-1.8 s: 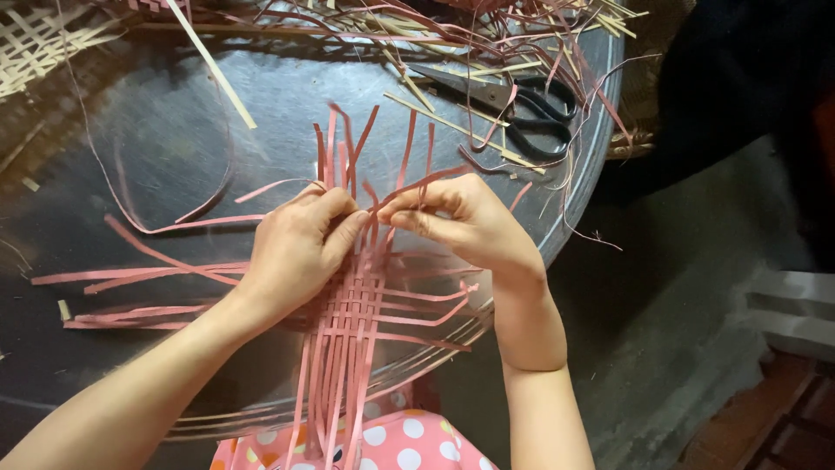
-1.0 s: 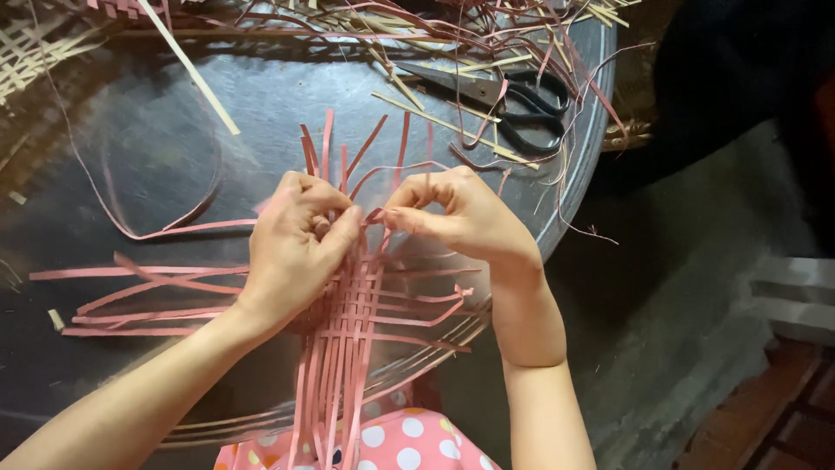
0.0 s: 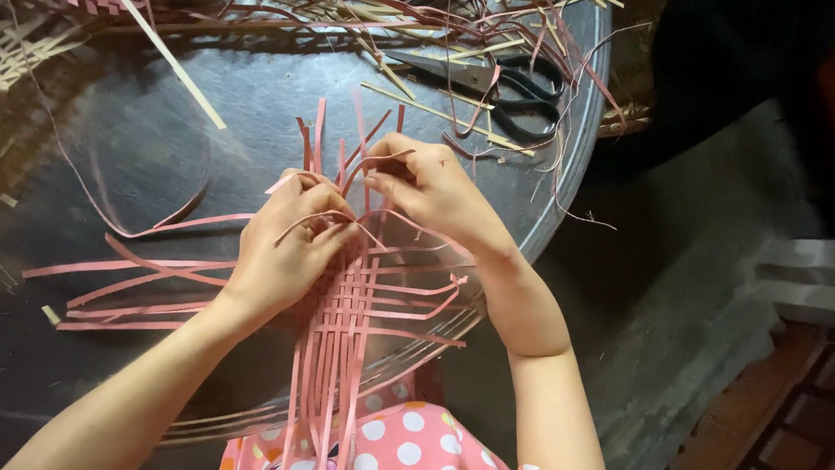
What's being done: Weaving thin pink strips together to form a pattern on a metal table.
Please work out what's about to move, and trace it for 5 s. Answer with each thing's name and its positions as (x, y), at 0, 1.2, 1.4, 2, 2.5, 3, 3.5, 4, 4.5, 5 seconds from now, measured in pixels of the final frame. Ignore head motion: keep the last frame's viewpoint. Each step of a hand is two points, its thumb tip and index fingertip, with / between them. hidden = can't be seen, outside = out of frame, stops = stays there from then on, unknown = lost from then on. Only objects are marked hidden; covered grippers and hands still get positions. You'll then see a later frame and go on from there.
pink woven strip mat: (339, 290) (344, 278) (342, 281) (339, 279) (334, 277) (332, 279) (340, 274) (345, 267) (350, 266) (343, 270)
long thin pink strip: (235, 217) (243, 205) (239, 205) (246, 204) (262, 212) (270, 213) (327, 215) (367, 214) (382, 206) (378, 204)
left hand: (353, 226)/(353, 219) (339, 205)/(320, 207) (337, 202)/(321, 205) (342, 246)/(335, 217) (348, 267)/(337, 239) (338, 264)/(331, 241) (343, 266)/(334, 242) (341, 259)/(339, 239) stops
right hand: (368, 180)/(364, 171) (414, 202)/(412, 191) (410, 223)/(410, 225) (379, 212)/(372, 198) (412, 226)/(407, 227) (434, 227)/(428, 230) (446, 223)/(439, 226) (465, 212)/(458, 215) (486, 203)/(496, 203) (512, 221)/(508, 203)

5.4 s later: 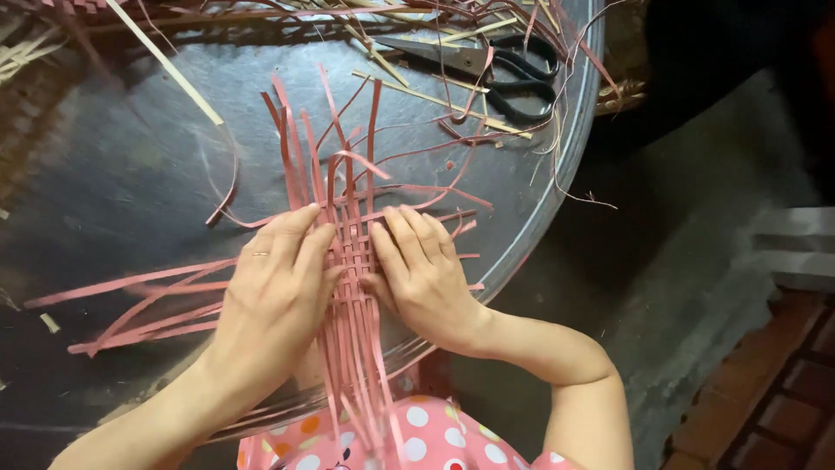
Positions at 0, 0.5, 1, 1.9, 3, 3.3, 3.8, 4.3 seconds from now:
pink woven strip mat: (347, 258) (324, 242) (323, 235) (323, 243) stops
left hand: (339, 265)/(331, 232) (305, 274)/(295, 215) (298, 255)/(300, 222) (320, 260)/(310, 187) (317, 262)/(315, 190) (318, 258)/(320, 196) (319, 258)/(320, 196) (322, 259)/(297, 210)
right hand: (360, 275)/(374, 227) (344, 245)/(344, 192) (342, 241)/(348, 204) (339, 229)/(350, 209) (339, 229)/(337, 191) (339, 227)/(340, 196) (341, 225)/(326, 194) (338, 220)/(321, 198)

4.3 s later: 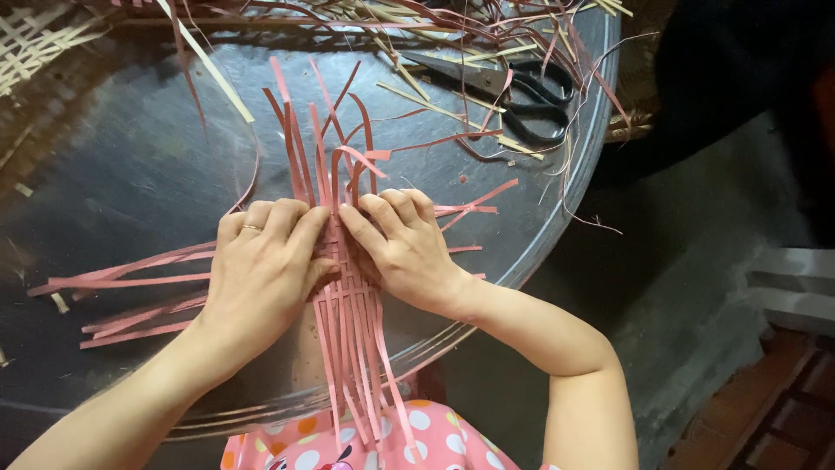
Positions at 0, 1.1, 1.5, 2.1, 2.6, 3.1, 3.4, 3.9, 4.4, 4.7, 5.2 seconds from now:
pink woven strip mat: (342, 256) (343, 260) (341, 260) (346, 263) (349, 264) (353, 266) (359, 266) (355, 268) (357, 269) (362, 268) (364, 271)
left hand: (339, 267)/(320, 218) (334, 270)/(313, 228) (304, 291)/(328, 241) (333, 312)/(337, 240) (338, 306)/(336, 243) (335, 294)/(338, 242) (328, 294)/(339, 246) (330, 294)/(338, 248) (365, 319)/(349, 246) (363, 301)/(351, 248) (365, 278)/(352, 264)
right hand: (359, 231)/(345, 208) (363, 232)/(349, 212) (350, 256)/(347, 214) (362, 296)/(349, 220) (369, 296)/(346, 222) (367, 302)/(339, 230) (387, 302)/(355, 245) (414, 298)/(358, 250) (404, 300)/(359, 252) (405, 296)/(360, 253) (393, 290)/(372, 260)

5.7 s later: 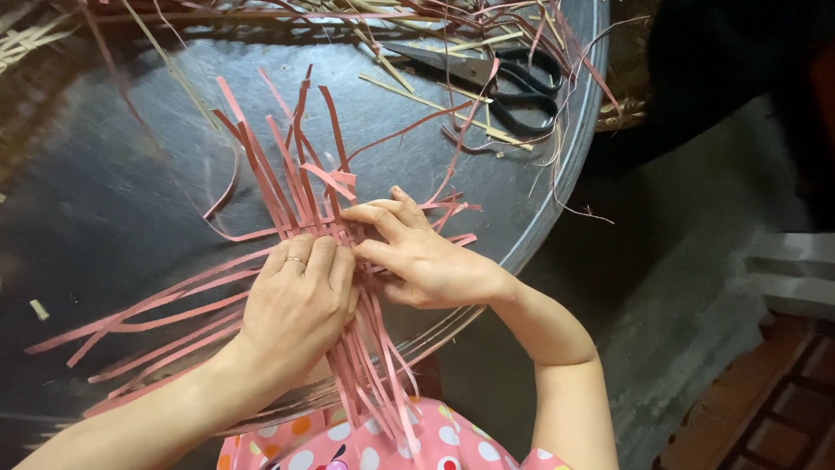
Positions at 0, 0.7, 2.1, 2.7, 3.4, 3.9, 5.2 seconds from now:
pink woven strip mat: (352, 266) (335, 265) (319, 260) (301, 244) (306, 241) (308, 246) (322, 247)
left hand: (349, 271)/(339, 261) (316, 292)/(331, 253) (314, 311)/(304, 203) (289, 275)/(298, 177) (296, 275)/(304, 181) (297, 283)/(304, 204) (315, 271)/(296, 234)
right hand: (375, 282)/(358, 257) (361, 295)/(351, 255) (351, 293)/(323, 214) (330, 274)/(306, 192) (326, 278)/(317, 199) (329, 278)/(314, 201) (357, 234)/(324, 211)

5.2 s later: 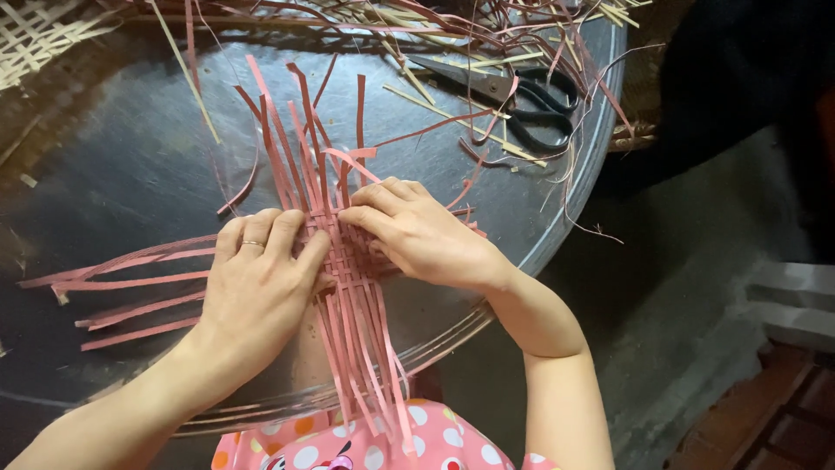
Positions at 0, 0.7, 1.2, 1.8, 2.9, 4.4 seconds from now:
left hand: (330, 276)/(315, 240) (327, 274)/(317, 240) (329, 273)/(319, 239) (328, 273)/(319, 237) (320, 297)/(320, 239) (322, 290)/(321, 235)
right hand: (373, 243)/(343, 218) (384, 247)/(345, 218) (381, 249)/(344, 215) (382, 261)/(345, 216) (386, 277)/(343, 218) (384, 275)/(343, 217)

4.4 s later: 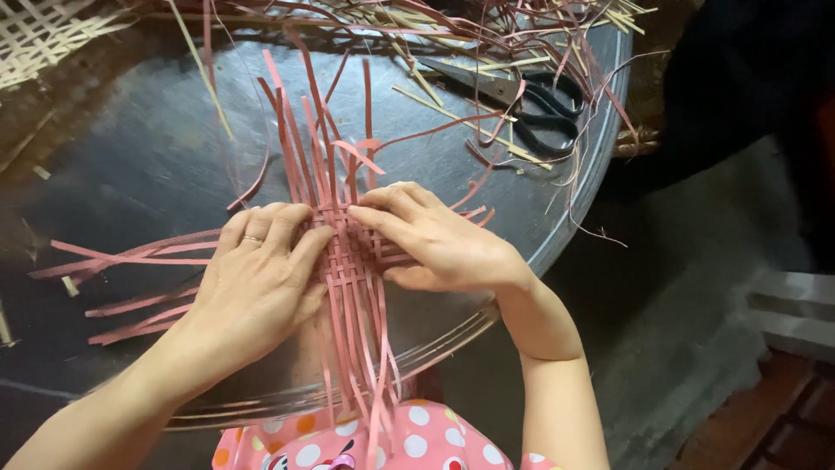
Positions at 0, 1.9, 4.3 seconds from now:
pink woven strip mat: (342, 248) (353, 241) (374, 251)
left hand: (328, 284)/(328, 230) outside unknown
right hand: (389, 270)/(350, 212) (338, 285)/(325, 274) (425, 233)/(435, 198)

